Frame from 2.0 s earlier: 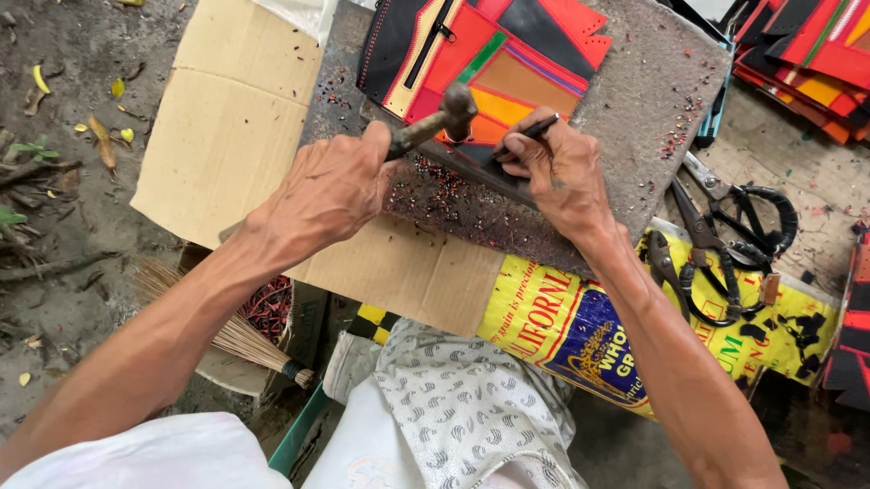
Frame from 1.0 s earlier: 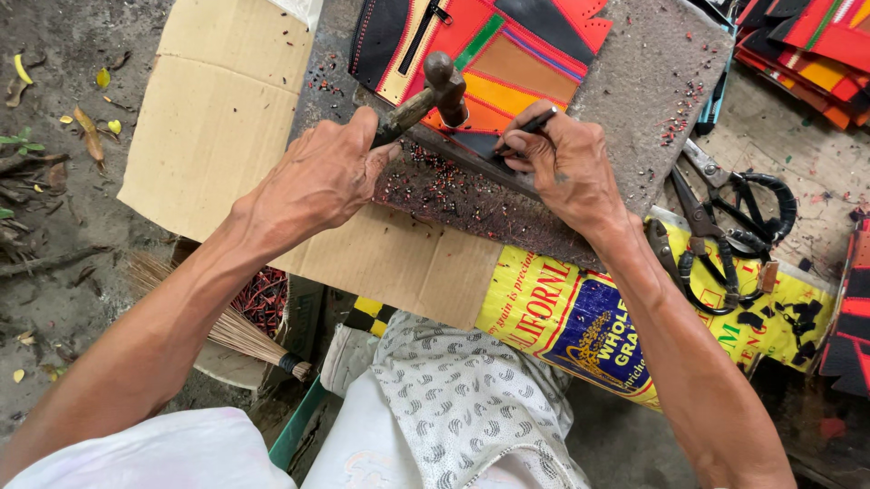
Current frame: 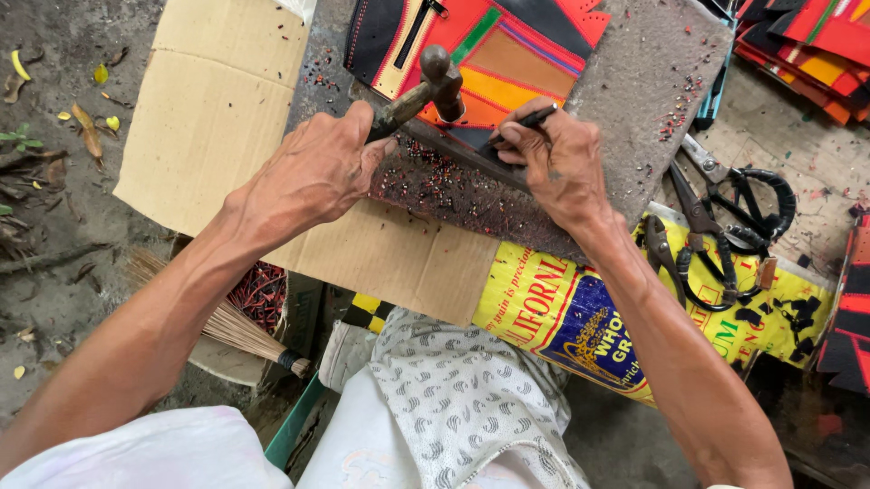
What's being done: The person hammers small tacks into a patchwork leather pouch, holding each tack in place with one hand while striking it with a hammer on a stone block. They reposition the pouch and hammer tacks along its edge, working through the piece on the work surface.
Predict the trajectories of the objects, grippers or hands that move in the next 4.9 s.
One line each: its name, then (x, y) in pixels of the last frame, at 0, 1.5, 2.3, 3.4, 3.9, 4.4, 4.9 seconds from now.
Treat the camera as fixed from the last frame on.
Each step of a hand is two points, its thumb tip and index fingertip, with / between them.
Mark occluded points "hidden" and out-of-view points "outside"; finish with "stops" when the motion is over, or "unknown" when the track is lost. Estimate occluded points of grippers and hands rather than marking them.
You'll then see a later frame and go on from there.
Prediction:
ball-peen hammer: (390, 117) (451, 73) (468, 73) (465, 76) (437, 64) (436, 63) (475, 76)
slim metal hole punch: (519, 128) (531, 122) (592, 109) (520, 131) (517, 124) (520, 123) (508, 122)
left hand: (384, 146)/(356, 142) (444, 126)/(436, 90) (468, 140)/(443, 89) (464, 140)/(443, 91) (454, 94)/(409, 86) (454, 92)/(407, 92) (474, 107)/(441, 89)
right hand: (511, 122)/(507, 129) (510, 126)/(519, 121) (588, 94)/(563, 103) (504, 128)/(509, 137) (506, 125)/(505, 135) (508, 119)/(506, 134) (489, 122)/(502, 133)

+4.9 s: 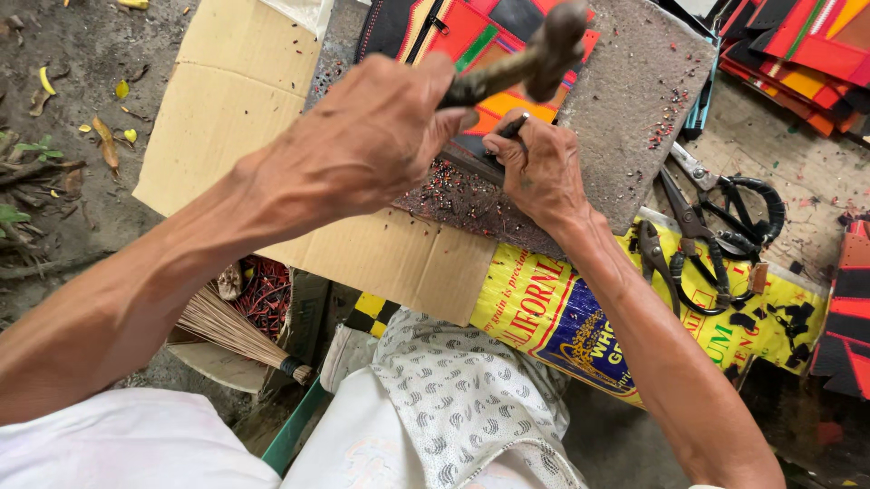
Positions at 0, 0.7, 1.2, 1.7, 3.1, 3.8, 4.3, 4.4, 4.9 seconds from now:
ball-peen hammer: (473, 87) (477, 107) (494, 34) (414, 119) (438, 67) (454, 105) (430, 93) (410, 96) (400, 118)
slim metal hole punch: (507, 133) (502, 135) (497, 130) (502, 129) (501, 127) (492, 128) (490, 127) (491, 126) (501, 122)
left hand: (472, 115)/(442, 99) (470, 138)/(427, 119) (475, 70)/(443, 63) (413, 139)/(383, 139) (440, 97)/(411, 87) (449, 116)/(414, 103) (420, 125)/(384, 117) (407, 130)/(369, 129) (392, 144)/(362, 143)
right hand: (489, 133)/(501, 143) (485, 138)/(499, 138) (482, 136)/(498, 141) (489, 135)/(501, 138) (483, 126)/(498, 136) (477, 131)/(490, 129) (479, 132)/(486, 113) (481, 132)/(495, 131) (490, 117)/(491, 124)

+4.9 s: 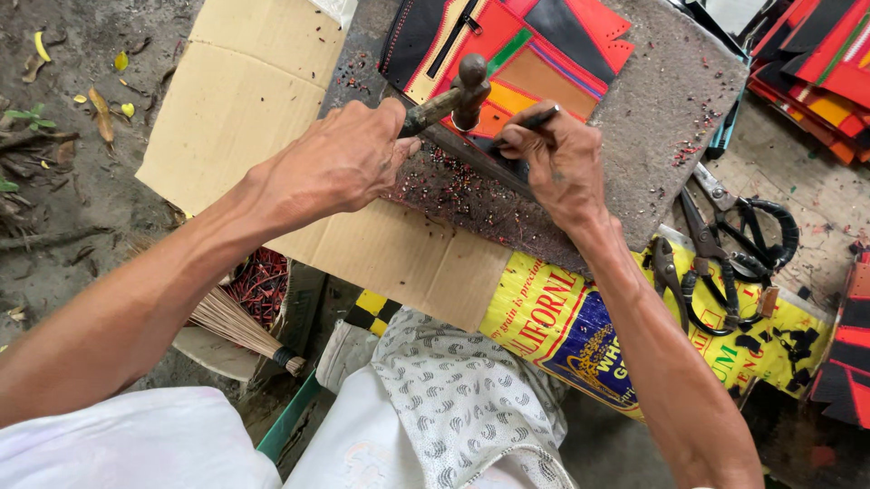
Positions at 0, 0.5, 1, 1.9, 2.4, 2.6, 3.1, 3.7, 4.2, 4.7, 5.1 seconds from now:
ball-peen hammer: (421, 117) (421, 119) (423, 114) (413, 67) (474, 73) (475, 72) (407, 27) (431, 88) (436, 90) (492, 45) (464, 14)
slim metal hole punch: (523, 128) (517, 127) (502, 128) (516, 116) (507, 115) (503, 115) (498, 112) (518, 110) (517, 115) (511, 122) (507, 123)
left hand: (411, 142)/(379, 139) (411, 147)/(380, 142) (413, 142)/(379, 133) (418, 92)/(384, 88) (483, 109)/(440, 94) (469, 104)/(441, 74) outside/(468, 31) (425, 122)/(380, 117) (435, 119)/(389, 110) (473, 80)/(445, 59) (487, 43)/(477, 38)
right hand: (513, 122)/(513, 128) (503, 127)/(510, 134) (489, 131)/(500, 134) (504, 115)/(508, 121) (490, 118)/(502, 121) (488, 122)/(499, 125) (484, 120)/(499, 124) (506, 110)/(508, 116) (506, 116)/(504, 120) (495, 125)/(509, 136) (490, 130)/(504, 132)

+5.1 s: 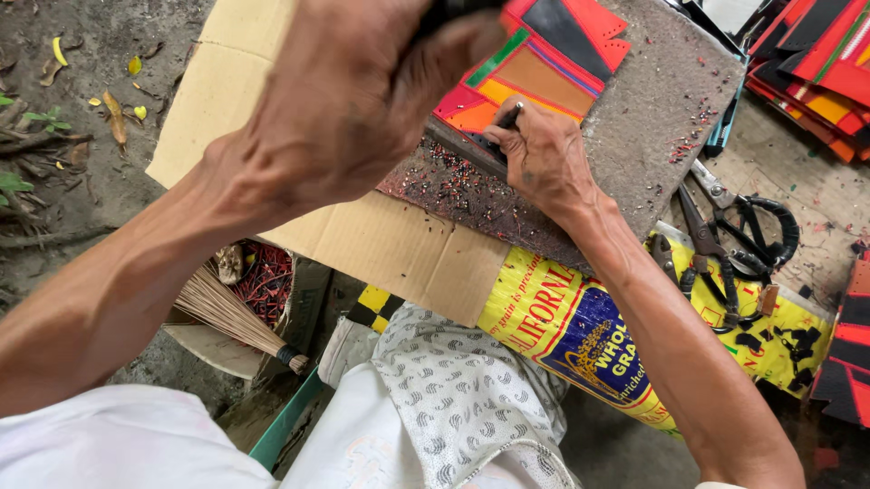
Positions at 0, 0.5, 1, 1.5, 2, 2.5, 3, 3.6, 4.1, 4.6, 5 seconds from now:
ball-peen hammer: (455, 8) (402, 107) (400, 87) (399, 30) (410, 42) (449, 51) (446, 32) (457, 32) (460, 31) outside (338, 55)
slim metal hole punch: (506, 121) (515, 117) (653, 78) (641, 157) (618, 146) (649, 162) (660, 136) (590, 136) (482, 104) (473, 87) (478, 85)
patchwork leather pouch with zipper: (506, 57) (506, 57) (520, 61) (547, 74) (542, 96) (543, 101) (539, 81) (542, 79) (542, 74) stops
left hand: (477, 36)/(469, 32) (417, 126)/(395, 136) (425, 90)/(425, 88) (417, 59)/(417, 38) (429, 67)/(428, 54) (464, 81)/(453, 64) (467, 75)/(443, 37) (469, 61)/(446, 32) (470, 53)/(452, 26) (379, 18)/outside (365, 84)/(321, 90)
right hand: (489, 128)/(503, 131) (494, 108)/(516, 119) (638, 52)/(654, 88) (644, 137)/(625, 148) (623, 130)/(604, 136) (651, 138)/(635, 142) (664, 119)/(649, 128) (599, 125)/(589, 126) (471, 101)/(477, 107) (458, 86)/(465, 94) (462, 85)/(470, 93)

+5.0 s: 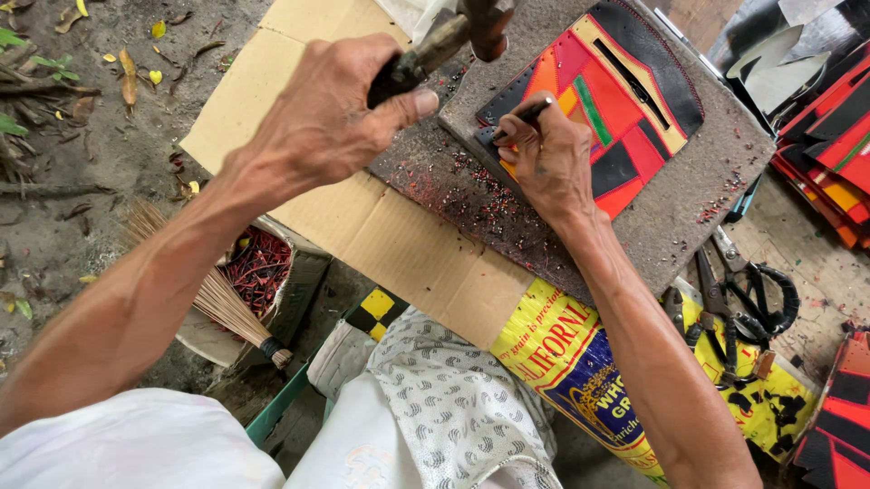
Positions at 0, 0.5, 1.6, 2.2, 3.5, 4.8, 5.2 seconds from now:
ball-peen hammer: (408, 71) (446, 101) (473, 69) (478, 69) (416, 52) (481, 71) (464, 81)
slim metal hole punch: (523, 118) (549, 125) (548, 120) (541, 127) (523, 121) (511, 115) (524, 118)
left hand: (429, 102)/(384, 100) (455, 115)/(461, 109) (497, 115)/(476, 88) (500, 110)/(480, 86) (449, 70)/(402, 74) (485, 99)/(430, 90) (459, 109)/(409, 108)
right hand: (509, 116)/(514, 125) (548, 105)/(543, 117) (547, 100)/(526, 111) (537, 111)/(535, 121) (506, 117)/(514, 124) (500, 118)/(509, 118) (510, 115)/(515, 120)

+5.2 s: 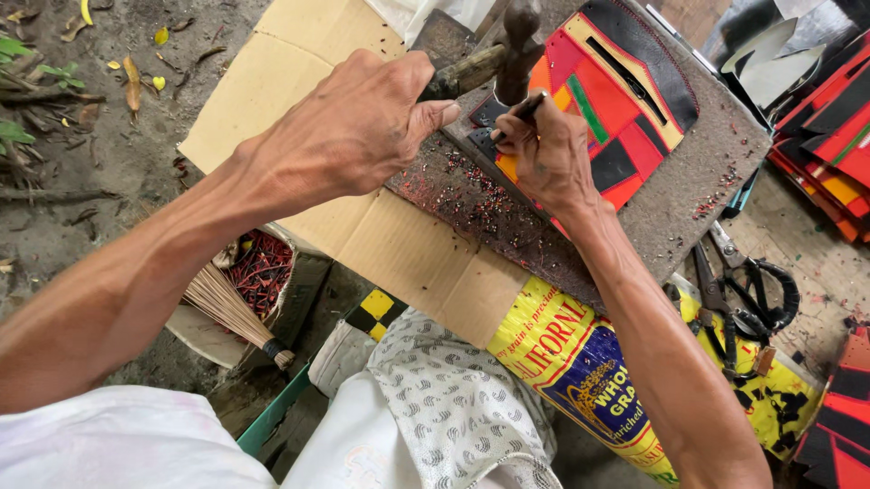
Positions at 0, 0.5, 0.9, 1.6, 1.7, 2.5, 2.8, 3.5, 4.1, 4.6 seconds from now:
ball-peen hammer: (455, 79) (458, 72) (487, 94) (472, 86) (467, 92) (482, 107) (481, 33) (471, 75) (515, 108) (494, 76)
slim metal hole punch: (518, 115) (515, 117) (508, 126) (515, 122) (516, 123) (513, 133) (514, 129) (556, 125) (563, 126) (543, 147)
left hand: (450, 107)/(401, 106) (461, 98)/(411, 96) (495, 111)/(448, 98) (466, 118)/(414, 111) (460, 123)/(410, 119) (485, 123)/(435, 117) (518, 55)/(513, 45) (491, 104)/(474, 82) (495, 137)/(494, 111) (499, 108)/(481, 82)
right hand: (504, 113)/(510, 118) (498, 118)/(508, 125) (491, 126)/(502, 132) (498, 120)/(511, 118) (507, 118)/(513, 112) (497, 133)/(509, 135) (498, 134)/(509, 136) (551, 93)/(545, 114) (562, 104)/(551, 118) (534, 142)/(532, 147)

